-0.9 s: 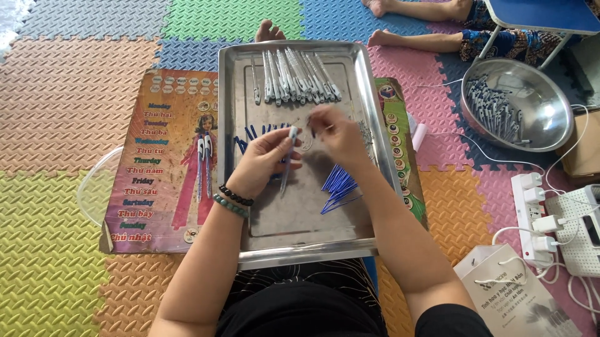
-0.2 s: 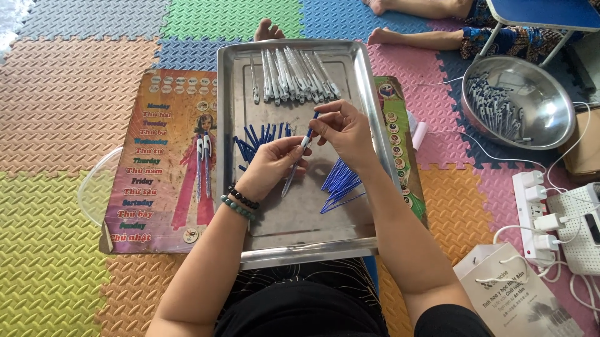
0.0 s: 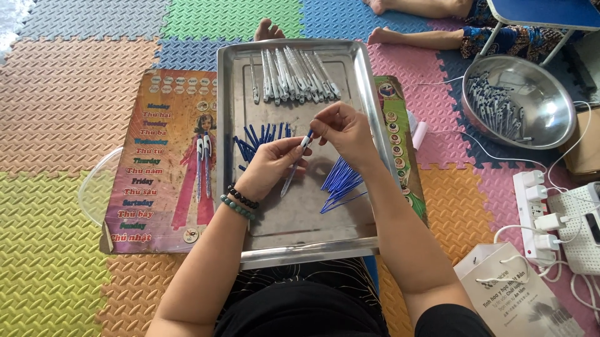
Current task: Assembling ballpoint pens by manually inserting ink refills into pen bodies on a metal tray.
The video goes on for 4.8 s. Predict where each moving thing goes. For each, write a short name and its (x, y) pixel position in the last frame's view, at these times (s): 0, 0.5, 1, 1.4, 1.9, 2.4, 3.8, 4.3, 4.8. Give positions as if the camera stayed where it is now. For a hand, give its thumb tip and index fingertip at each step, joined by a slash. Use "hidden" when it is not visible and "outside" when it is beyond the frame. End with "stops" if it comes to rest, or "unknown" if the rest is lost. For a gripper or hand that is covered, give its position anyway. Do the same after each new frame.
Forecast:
clear pen body with white clip: (295, 167) (297, 168) (297, 168) (281, 161) (188, 163) stops
clear pen body with white clip: (254, 81) (254, 81) (254, 81) (254, 81) (254, 81) (254, 81) (297, 158) (278, 145) (273, 149)
left hand: (299, 151)/(305, 140) (297, 148)/(305, 139) (298, 148)/(306, 140) (280, 138)/(282, 131) (190, 147)/(182, 141) (256, 101)/(246, 95) (305, 146)/(303, 130) (280, 127)/(276, 106) (273, 125)/(273, 107)
right hand: (312, 123)/(316, 118) (308, 129)/(310, 130) (306, 132)/(308, 132) (313, 127)/(315, 125) (301, 140)/(302, 137) (312, 137)/(312, 132) (311, 122)/(315, 117) (297, 139)/(296, 134) (303, 167)/(303, 161)

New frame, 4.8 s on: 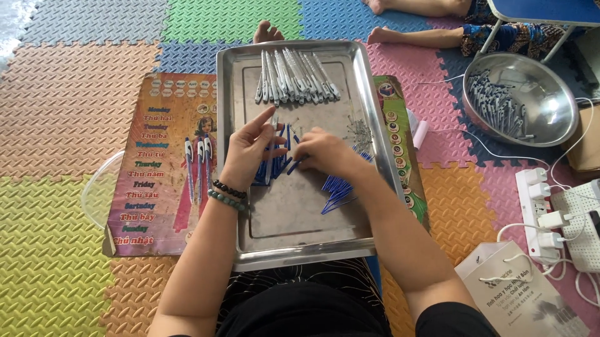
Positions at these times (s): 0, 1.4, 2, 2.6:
clear pen body with white clip: (272, 150) (302, 170) (287, 156) (285, 151)
thin blue ink refill: hidden (332, 113) (288, 164) (286, 158)
dark blue pen plunger: hidden hidden (301, 145) (304, 128)
left hand: (271, 126)/(271, 107) (305, 156)/(308, 139) (286, 134)/(286, 115) (282, 130)/(282, 114)
right hand: (302, 167)/(302, 161) (340, 103)/(352, 81) (309, 131)/(306, 125) (307, 132)/(301, 123)

